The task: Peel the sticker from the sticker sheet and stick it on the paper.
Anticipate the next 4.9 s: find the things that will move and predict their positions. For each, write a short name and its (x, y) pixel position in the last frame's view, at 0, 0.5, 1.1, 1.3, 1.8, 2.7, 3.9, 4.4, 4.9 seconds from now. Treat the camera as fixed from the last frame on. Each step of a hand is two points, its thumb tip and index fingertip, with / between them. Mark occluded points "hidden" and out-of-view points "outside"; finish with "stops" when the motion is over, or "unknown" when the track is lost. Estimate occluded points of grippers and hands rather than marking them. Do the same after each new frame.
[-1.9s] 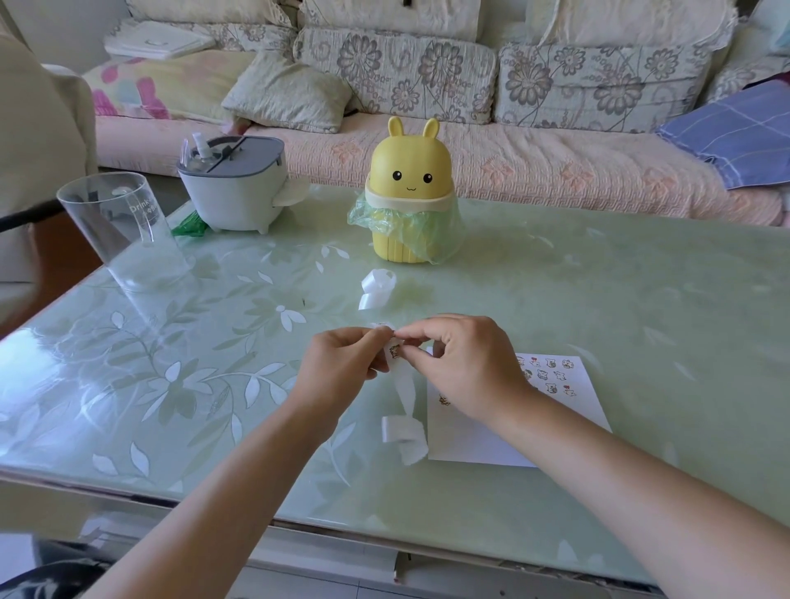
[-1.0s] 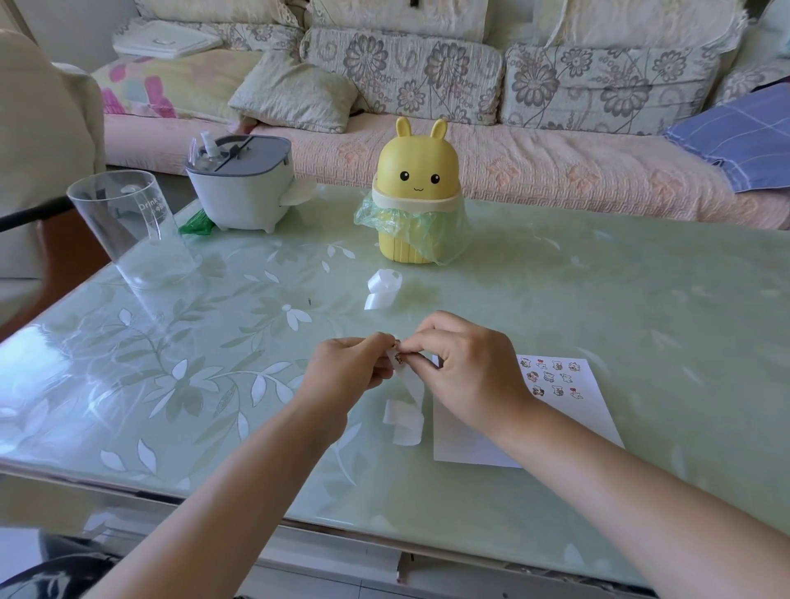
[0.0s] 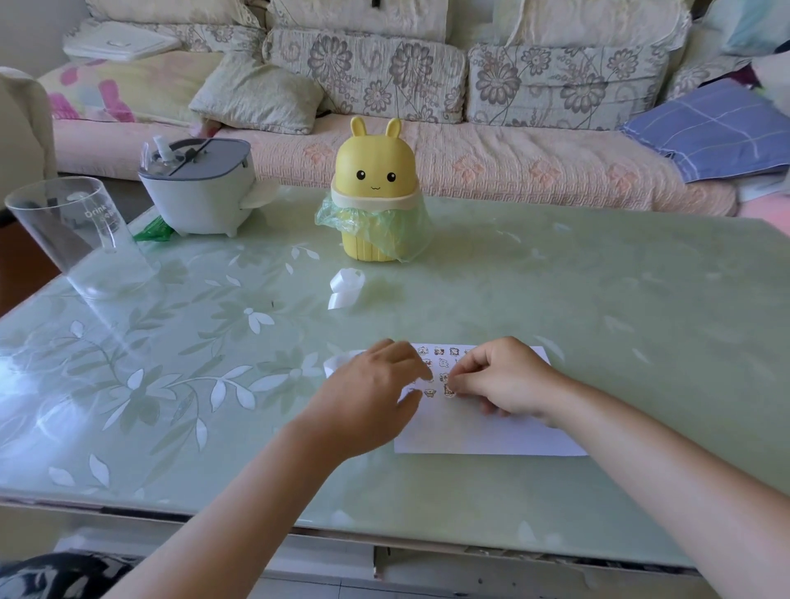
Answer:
translucent sticker backing strip: (338, 364) (338, 364) (338, 364) (338, 364) (338, 364) (338, 364) (367, 330) (352, 341) (356, 378)
small cartoon sticker: hidden hidden hidden hidden hidden hidden hidden (360, 318) (354, 338)
left hand: (418, 387)/(427, 376) (422, 402)/(429, 387) (415, 406)/(443, 396) (415, 411)/(446, 397) (428, 411)/(440, 384) (434, 412)/(443, 391) (370, 356)/(350, 360) (378, 383)/(373, 332) (344, 315)/(351, 341)
right hand: (451, 383)/(451, 387) (446, 385)/(447, 390) (452, 385)/(446, 380) (446, 380)/(463, 361) (457, 436)/(445, 378) (459, 431)/(444, 375) (385, 338)/(379, 363) (373, 324)/(374, 323) (367, 347)/(373, 331)

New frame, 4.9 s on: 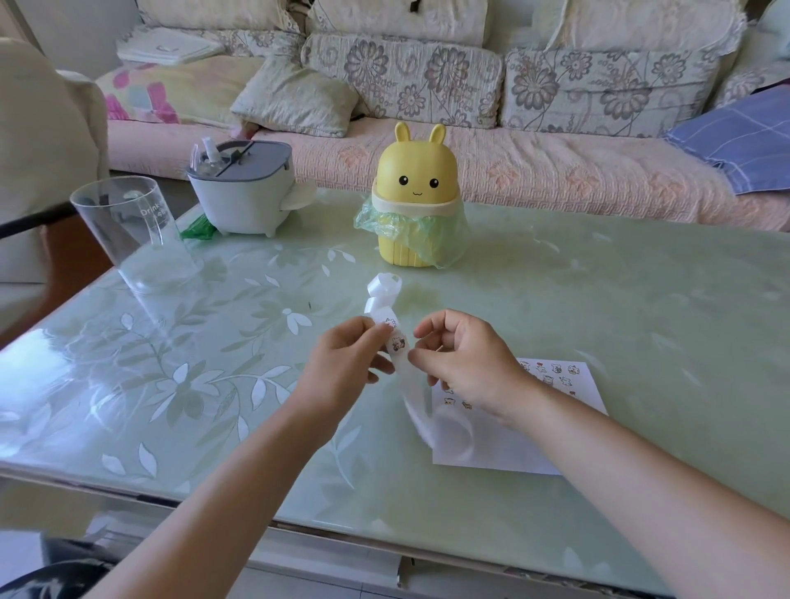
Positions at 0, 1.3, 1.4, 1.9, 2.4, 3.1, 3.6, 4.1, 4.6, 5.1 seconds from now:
translucent sticker backing strip: (415, 389) (388, 368) (390, 367) (417, 359) stops
small cartoon sticker: (397, 345) (398, 351) (414, 350) (497, 390) (506, 405) stops
left hand: (388, 322)/(393, 348) (376, 330)/(377, 360) (373, 330)/(367, 357) (462, 379)/(467, 366) (481, 418)/(488, 403) (480, 424)/(499, 407) (502, 435)/(496, 397) (505, 442)/(507, 408) (485, 411)/(477, 400) (390, 337)/(371, 334)
right hand: (409, 354)/(415, 339) (406, 350)/(410, 354) (420, 348)/(424, 352) (501, 385)/(501, 385) (506, 397)/(509, 401) (505, 395)/(509, 388) (522, 438)/(509, 407) (532, 430)/(514, 398) (528, 408)/(523, 411) (457, 348)/(444, 350)

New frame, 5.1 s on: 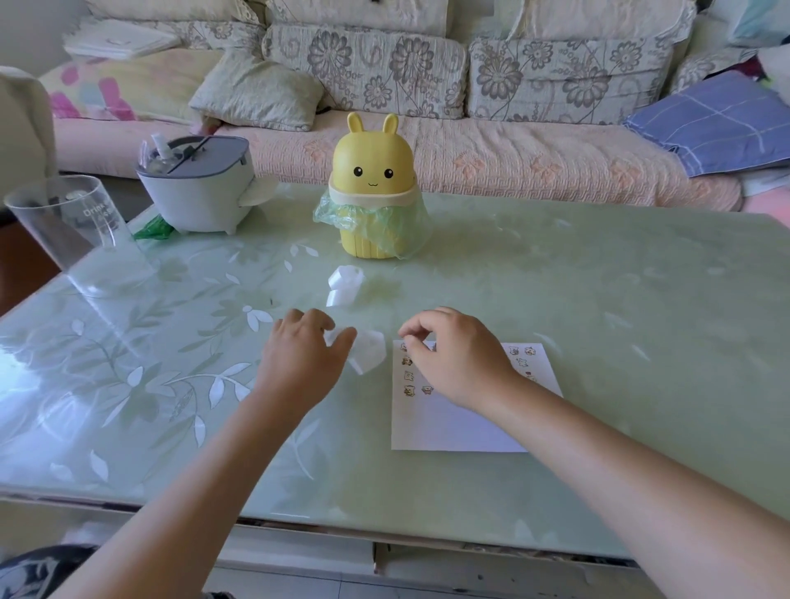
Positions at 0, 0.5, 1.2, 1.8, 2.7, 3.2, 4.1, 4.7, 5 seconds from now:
translucent sticker backing strip: (363, 350) (358, 333) (352, 324) (325, 338) (344, 367) (330, 349) (327, 360) (321, 364) (325, 369)
small cartoon sticker: hidden hidden hidden hidden hidden (349, 380) (349, 344) stops
left hand: (348, 329)/(331, 327) (346, 340)/(351, 337) (360, 347)/(362, 338) (339, 315)/(354, 326) (357, 416)/(355, 405) (345, 326)/(353, 315) (334, 322)/(342, 340) (337, 327)/(344, 344) (329, 323)/(340, 342)
right hand: (412, 336)/(400, 338) (387, 316)/(380, 326) (365, 327)/(369, 334) (353, 354)/(335, 355) (376, 302)/(368, 306) (350, 375)/(348, 376) (340, 344)/(352, 324) (348, 348)/(345, 344) (354, 346)/(358, 349)

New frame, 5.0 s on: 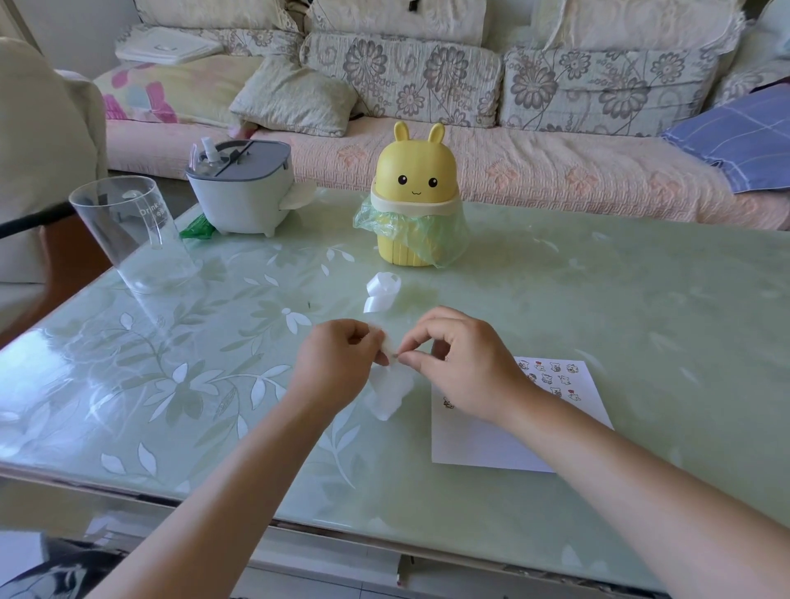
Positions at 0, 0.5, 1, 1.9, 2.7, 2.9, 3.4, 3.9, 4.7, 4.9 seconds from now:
translucent sticker backing strip: (388, 380) (416, 371) (416, 371) (416, 371) (416, 371) (416, 371) (416, 371) (416, 371) (416, 371) (369, 359)
small cartoon sticker: (395, 356) (497, 376) (524, 409) hidden hidden hidden (522, 408) stops
left hand: (373, 330)/(383, 350) (404, 316)/(408, 295) (490, 416)/(495, 399) (490, 416)/(517, 402) (516, 411)/(510, 356) (512, 423)/(512, 366) (495, 401)/(458, 342) (494, 423)/(484, 359) (419, 391)/(422, 323) (383, 377)/(400, 346)
right hand: (399, 355)/(404, 358) (497, 369)/(499, 372) (523, 396)/(525, 404) (524, 391)/(537, 376) (518, 410)/(516, 354) (502, 421)/(503, 356) (536, 390)/(561, 350) (526, 442)/(510, 373) (436, 361)/(421, 324) (424, 332)/(413, 294)

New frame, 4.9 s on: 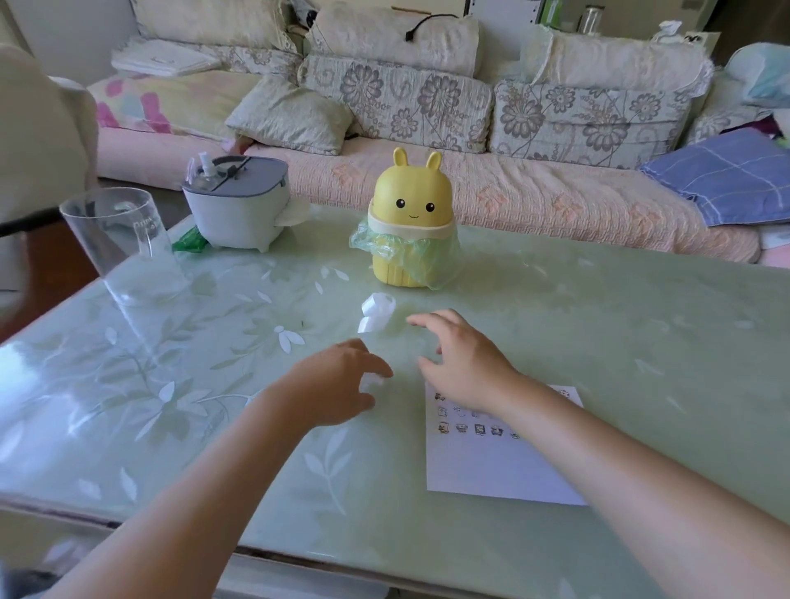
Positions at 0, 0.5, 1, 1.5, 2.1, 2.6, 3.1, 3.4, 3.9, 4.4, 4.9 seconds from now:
translucent sticker backing strip: (368, 383) (330, 328) (353, 305) (388, 317) (383, 228) (389, 185) (400, 177) (395, 214) (399, 213) (401, 220) (409, 209)
curled white backing strip: (377, 311) (377, 324) (377, 326) (408, 321) (412, 200) (411, 185) (411, 172) (404, 206) (409, 204) (408, 217) (419, 215)
yellow bunny-face bin lid: (413, 196) (413, 196) (413, 196) (413, 196) (408, 195) (407, 174) (414, 166) (413, 177) stops
left hand: (377, 399)/(395, 368) (338, 334)/(350, 319) (372, 309)/(364, 273) (391, 318)/(400, 276) (369, 224)/(390, 215) (383, 193)/(388, 182) (422, 188)/(406, 159) (393, 219)/(401, 205) (401, 224)/(404, 201) (394, 236)/(402, 212) (397, 193)/(390, 153)
right hand: (419, 355)/(408, 316) (378, 322)/(365, 316) (358, 295)/(347, 309) (376, 298)/(363, 303) (421, 180)/(423, 164) (402, 185)/(398, 156) (423, 189)/(411, 181) (414, 212)/(409, 213) (409, 211)/(405, 214) (412, 204)/(416, 226) (435, 170)/(427, 150)

